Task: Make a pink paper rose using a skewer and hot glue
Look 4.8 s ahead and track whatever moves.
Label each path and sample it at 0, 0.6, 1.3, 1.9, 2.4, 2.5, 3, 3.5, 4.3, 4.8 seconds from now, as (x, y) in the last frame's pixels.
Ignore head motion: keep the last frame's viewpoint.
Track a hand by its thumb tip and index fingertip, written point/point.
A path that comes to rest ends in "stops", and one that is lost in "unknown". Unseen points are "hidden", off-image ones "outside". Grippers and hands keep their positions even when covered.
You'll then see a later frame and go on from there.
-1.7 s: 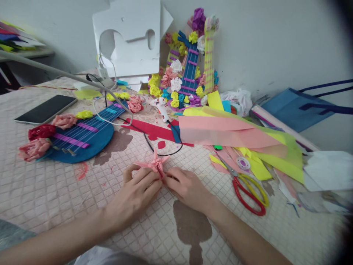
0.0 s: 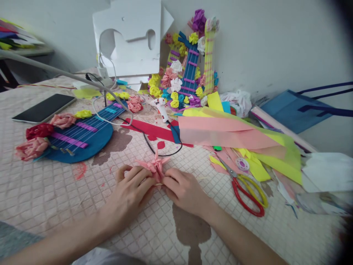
pink paper rose: (156, 166) (156, 168) (155, 168) (154, 169) (154, 170) (154, 170) (153, 171) (153, 174) stops
wooden skewer: (160, 184) (159, 185) (161, 185) (196, 178) (196, 179) (195, 177) (160, 184) (162, 182) (169, 178) (168, 176)
left hand: (155, 184)/(157, 186) (154, 185)/(155, 189) (154, 189)/(158, 188) (154, 186)/(157, 186) (151, 186)/(156, 185) (151, 186)/(155, 185) (149, 185)/(155, 184) (148, 185)/(153, 184) (150, 184)/(153, 189) (147, 183)/(150, 187)
right hand: (164, 186)/(164, 187) (162, 187)/(162, 188) (162, 186)/(160, 187) (163, 186)/(160, 187) (162, 186)/(161, 187) (163, 186)/(161, 187) (163, 184)/(162, 185) (163, 183)/(161, 181) (160, 193)/(163, 197) (159, 197)/(162, 201)

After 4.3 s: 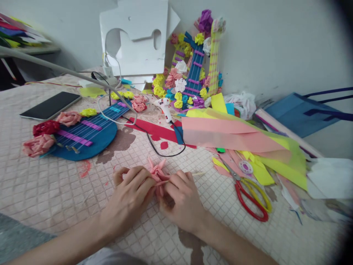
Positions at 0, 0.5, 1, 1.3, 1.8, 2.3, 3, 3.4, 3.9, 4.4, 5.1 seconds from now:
pink paper rose: (158, 174) (158, 175) (157, 176) (157, 177) (156, 176) (158, 176) (158, 178) (159, 180) (159, 180) (155, 176) (149, 175)
wooden skewer: (172, 179) (172, 177) (163, 183) (162, 184) (164, 184) (194, 176) (173, 186) (182, 189) (217, 183) (208, 165) (194, 154)
left hand: (154, 184)/(156, 189) (151, 183)/(153, 188) (152, 185)/(154, 189) (153, 186)/(155, 189) (154, 187)/(157, 187) (155, 187)/(157, 187) (153, 190)/(157, 188) (152, 187)/(157, 188) (154, 185)/(158, 189) (146, 179)/(151, 183) (141, 179)/(147, 183)
right hand: (163, 193)/(166, 198) (162, 198)/(165, 201) (165, 186)/(162, 185) (165, 184)/(161, 183) (164, 185)/(159, 181) (164, 185)/(161, 186) (174, 188)/(170, 180) (185, 191)/(185, 196) (219, 184)/(220, 188) (208, 160)/(210, 163) (161, 115)/(165, 115)

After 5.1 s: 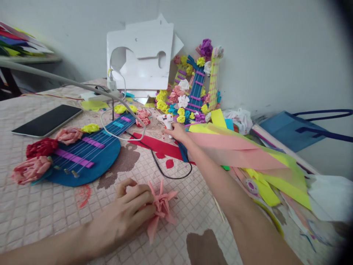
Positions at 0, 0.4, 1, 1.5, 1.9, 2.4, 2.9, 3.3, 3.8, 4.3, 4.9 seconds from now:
white hot glue gun: (167, 121) (201, 131) (197, 210) (194, 223) (192, 221) (191, 218) (199, 216) (196, 148) (171, 129) stops
left hand: (153, 212)/(157, 214) (153, 214)/(157, 214) (141, 221)/(149, 220) (141, 220)/(149, 221) (143, 221)/(149, 221) (144, 219)/(151, 220) (150, 211)/(153, 212) (152, 210)/(154, 211) (154, 209)/(155, 211) (153, 211)/(156, 211) (154, 211)/(158, 206)
right hand: (165, 130)/(169, 131) (197, 146)/(198, 148) (203, 223)/(210, 218) (203, 233)/(206, 230) (202, 231)/(204, 229) (200, 227)/(205, 226) (205, 227)/(204, 222) (195, 160)/(195, 160) (169, 137)/(172, 133) (174, 199)/(175, 175) (168, 213)/(165, 188)

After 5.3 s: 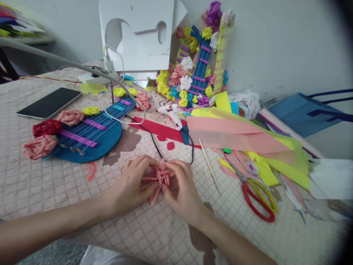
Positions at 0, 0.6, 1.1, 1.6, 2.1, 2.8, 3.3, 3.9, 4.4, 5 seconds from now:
wooden skewer: (210, 168) (210, 168) (210, 168) (210, 168) (210, 168) (210, 168) (210, 168) (210, 168) (209, 168) (191, 167)
left hand: (152, 182)/(158, 172) (151, 181)/(156, 171) (154, 154)/(159, 149) (149, 144)/(158, 145) (150, 142)/(151, 148) (152, 134)/(152, 147) (154, 137)/(154, 149) (161, 142)/(157, 152) (159, 153)/(154, 159) (154, 164)/(150, 168)
right hand: (168, 186)/(165, 165) (180, 181)/(177, 165) (189, 173)/(186, 161) (213, 162)/(196, 155) (200, 162)/(196, 173) (208, 160)/(195, 158) (194, 167)/(190, 171) (193, 164)/(190, 166) (210, 159)/(208, 154) (188, 165)/(186, 167)

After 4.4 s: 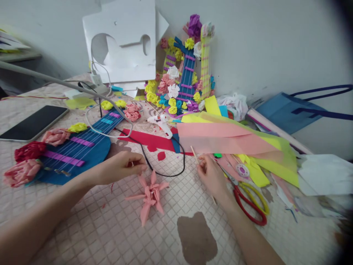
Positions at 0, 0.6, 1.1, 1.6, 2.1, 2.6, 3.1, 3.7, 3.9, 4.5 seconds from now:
pink paper rose: (152, 194) (152, 194) (152, 194) (152, 194) (152, 194) (150, 188) stops
wooden skewer: (202, 173) (183, 175) (182, 164) (185, 166) (186, 172) (174, 182) (170, 199) (161, 207) stops
left hand: (147, 167)/(143, 173) (143, 179)/(140, 183) (145, 168)/(141, 171) (140, 175)/(139, 176) (134, 200)/(138, 198) (141, 179)/(141, 181) (138, 189)/(140, 186) (143, 212)/(151, 210) (145, 213)/(152, 209) (144, 214)/(151, 212)
right hand: (201, 166)/(199, 161) (179, 175)/(177, 177) (183, 164)/(181, 167) (183, 166)/(182, 164) (184, 172)/(182, 173) (178, 185)/(176, 187) (169, 201)/(164, 203) (162, 209)/(157, 207) stops

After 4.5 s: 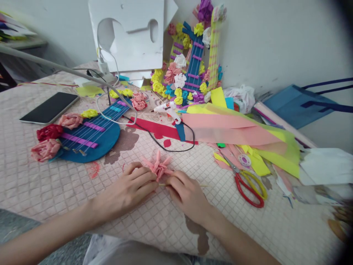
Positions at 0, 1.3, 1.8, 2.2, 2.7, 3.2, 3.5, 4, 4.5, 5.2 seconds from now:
wooden skewer: (167, 185) (197, 186) (195, 187) (194, 187) (195, 187) (196, 188) (196, 187) stops
right hand: (169, 186)/(164, 186) (165, 189)/(162, 190) (159, 189)/(159, 190) (161, 188)/(157, 188) (165, 186)/(157, 185) (164, 186)/(158, 183) (165, 185)/(159, 184) (163, 185)/(159, 183) stops

